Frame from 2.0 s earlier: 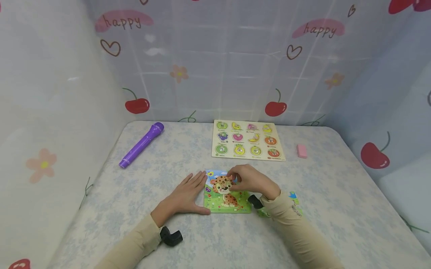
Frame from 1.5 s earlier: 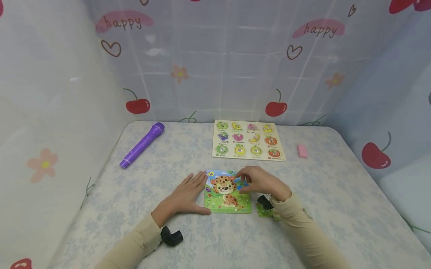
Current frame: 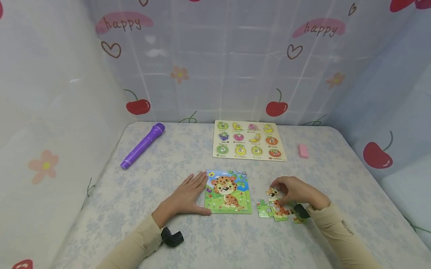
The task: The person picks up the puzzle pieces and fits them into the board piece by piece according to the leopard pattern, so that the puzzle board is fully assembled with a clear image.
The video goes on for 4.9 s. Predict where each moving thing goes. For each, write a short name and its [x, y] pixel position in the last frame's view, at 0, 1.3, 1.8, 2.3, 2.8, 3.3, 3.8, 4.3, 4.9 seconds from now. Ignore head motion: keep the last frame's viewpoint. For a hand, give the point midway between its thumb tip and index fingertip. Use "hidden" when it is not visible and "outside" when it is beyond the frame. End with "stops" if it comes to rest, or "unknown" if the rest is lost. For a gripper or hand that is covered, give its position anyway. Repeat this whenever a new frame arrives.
leopard face puzzle piece: [273, 194] [272, 192] [269, 192] [263, 190] [250, 187] [235, 185] [228, 187] stops
right hand: [276, 197] [276, 193] [273, 192] [266, 190] [254, 188] [240, 187] [232, 190] stops

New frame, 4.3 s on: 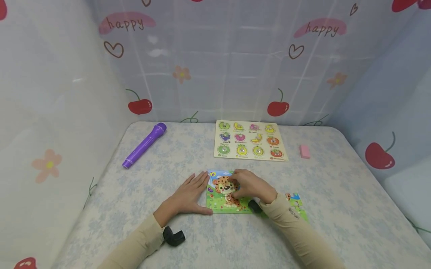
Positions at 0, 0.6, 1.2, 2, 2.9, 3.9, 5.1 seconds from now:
right hand: [231, 190] [232, 190] [231, 190] [231, 189] [252, 192] [286, 195] [299, 202]

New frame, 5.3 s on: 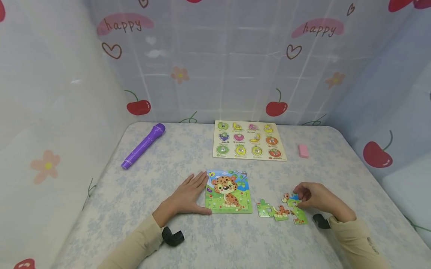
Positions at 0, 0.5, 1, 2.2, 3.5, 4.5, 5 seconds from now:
blue and green puzzle piece: [292, 199] [292, 199] [291, 199] [289, 198] [269, 191] [243, 189] [240, 189]
right hand: [297, 201] [298, 201] [297, 202] [296, 201] [275, 193] [250, 191] [247, 191]

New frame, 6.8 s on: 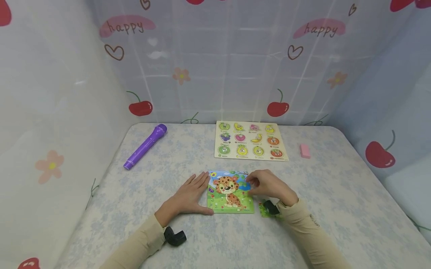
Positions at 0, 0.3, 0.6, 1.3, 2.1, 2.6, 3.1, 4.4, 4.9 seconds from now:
green grass corner puzzle piece: [264, 210] [264, 210] [264, 210] [264, 210] [267, 210] [266, 209] [265, 203] [246, 197] [228, 199]
right hand: [248, 189] [250, 191] [253, 194] [263, 206] [269, 211] [268, 210] [267, 204] [249, 199] [230, 200]

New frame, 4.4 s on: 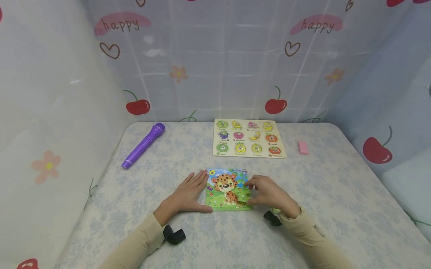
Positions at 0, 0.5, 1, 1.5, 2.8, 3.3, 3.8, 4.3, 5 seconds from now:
green grass corner puzzle piece: [244, 195] [227, 197] [216, 198] stops
right hand: [248, 196] [229, 198] [220, 202] [219, 203] [217, 198] [219, 198] [228, 197] [243, 198] [265, 201]

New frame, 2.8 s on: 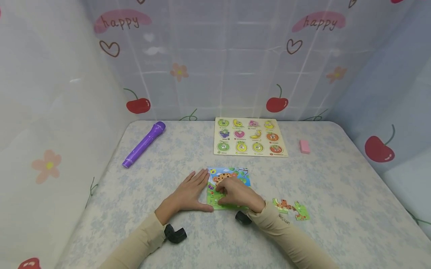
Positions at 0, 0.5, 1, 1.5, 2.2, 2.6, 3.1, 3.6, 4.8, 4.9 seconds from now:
leopard body puzzle piece: [282, 206] [282, 206] [282, 206] [282, 206] [282, 206] [282, 206] [281, 206] [281, 206] [275, 200] [273, 199]
right hand: [218, 198] [220, 197] [229, 196] [244, 197] [266, 200] [275, 204] [283, 210] [285, 210] [280, 203] [278, 202]

